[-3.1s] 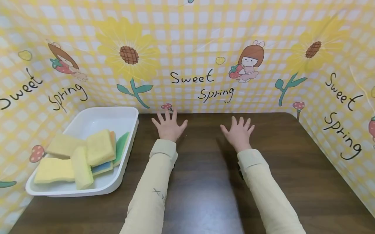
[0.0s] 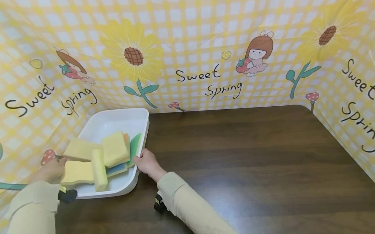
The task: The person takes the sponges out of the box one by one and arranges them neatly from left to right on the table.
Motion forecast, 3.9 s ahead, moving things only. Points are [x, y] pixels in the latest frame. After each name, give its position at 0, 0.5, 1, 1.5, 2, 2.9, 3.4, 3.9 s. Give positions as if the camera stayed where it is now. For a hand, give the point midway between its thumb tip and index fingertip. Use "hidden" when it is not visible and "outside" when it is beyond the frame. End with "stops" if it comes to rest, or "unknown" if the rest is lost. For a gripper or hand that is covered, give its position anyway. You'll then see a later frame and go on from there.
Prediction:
white plastic tray: [105, 151] [112, 151] [122, 150] [130, 149] [138, 149] [147, 149] [153, 149] [158, 149]
pale yellow sponge: [99, 170] [110, 167] [120, 165] [128, 165] [137, 165] [146, 165] [151, 165] [156, 166]
bright yellow sponge: [115, 149] [125, 147] [135, 145] [142, 145] [150, 145] [158, 145] [164, 145] [169, 145]
orange-topped sponge: [127, 142] [136, 139] [144, 137] [151, 136] [158, 135] [166, 134] hidden hidden
right hand: [133, 159] [141, 153] [150, 151] [157, 153] [165, 152] [174, 153] [179, 152] [183, 153]

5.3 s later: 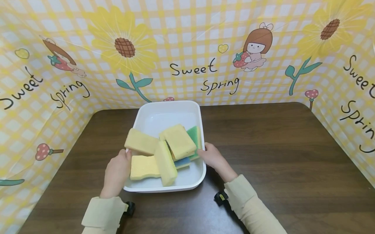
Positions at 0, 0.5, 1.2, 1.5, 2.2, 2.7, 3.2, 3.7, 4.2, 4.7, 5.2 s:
white plastic tray: [167, 146] [170, 146] [176, 145] [179, 144] [185, 144] [191, 144] [195, 143] [199, 143] stops
pale yellow sponge: [166, 162] [169, 162] [175, 162] [178, 162] [184, 161] [191, 160] [195, 160] [199, 160] stops
bright yellow sponge: [180, 142] [183, 142] [189, 141] [192, 140] [198, 140] [204, 139] [208, 139] stops
left hand: [122, 155] [126, 154] [132, 153] [134, 152] [140, 151] [147, 150] [151, 150] stops
right hand: [192, 150] [195, 150] [201, 150] [204, 149] [210, 149] [216, 149] [220, 149] [223, 149] [225, 150] [231, 144] [211, 147]

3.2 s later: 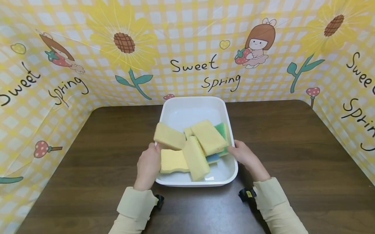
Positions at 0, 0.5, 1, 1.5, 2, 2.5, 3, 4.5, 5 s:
pale yellow sponge: [196, 158] [199, 158] [200, 158] [200, 158] [200, 158] [200, 158] [198, 158] [238, 95] [242, 108]
right hand: [220, 147] [223, 147] [226, 148] [232, 142] [212, 145] [198, 162] [201, 163] [240, 102] [243, 113]

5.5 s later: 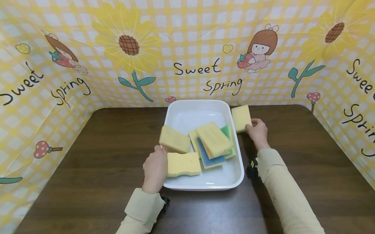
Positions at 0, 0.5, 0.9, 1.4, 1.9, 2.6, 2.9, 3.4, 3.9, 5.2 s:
right hand: [243, 123] [244, 124] [243, 124] [243, 125] [244, 126] [243, 111] [231, 110] [213, 132] [206, 148] [207, 149]

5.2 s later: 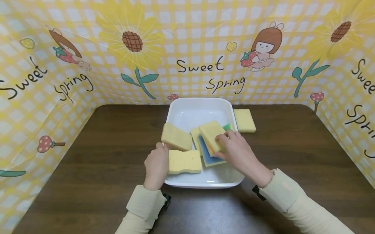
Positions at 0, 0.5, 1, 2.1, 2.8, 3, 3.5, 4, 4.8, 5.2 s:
bright yellow sponge: [214, 136] [215, 132] [215, 129] [223, 117] [246, 104] [253, 103] [262, 106] [265, 109] [268, 112] [266, 115]
right hand: [209, 148] [211, 141] [213, 136] [227, 128] [250, 118] [256, 116] [265, 116] [267, 117] [271, 119] [270, 122]

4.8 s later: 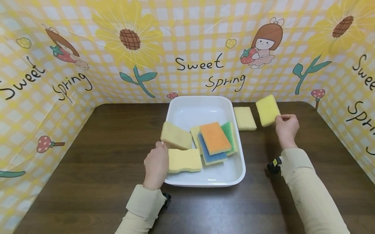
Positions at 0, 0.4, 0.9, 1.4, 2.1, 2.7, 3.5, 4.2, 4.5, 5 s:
bright yellow sponge: [268, 110] [266, 113] [266, 116] [264, 118] [262, 118] stops
right hand: [271, 117] [270, 120] [270, 124] [267, 125] [266, 126] [269, 120] [250, 108] [223, 128] [217, 132] [214, 137]

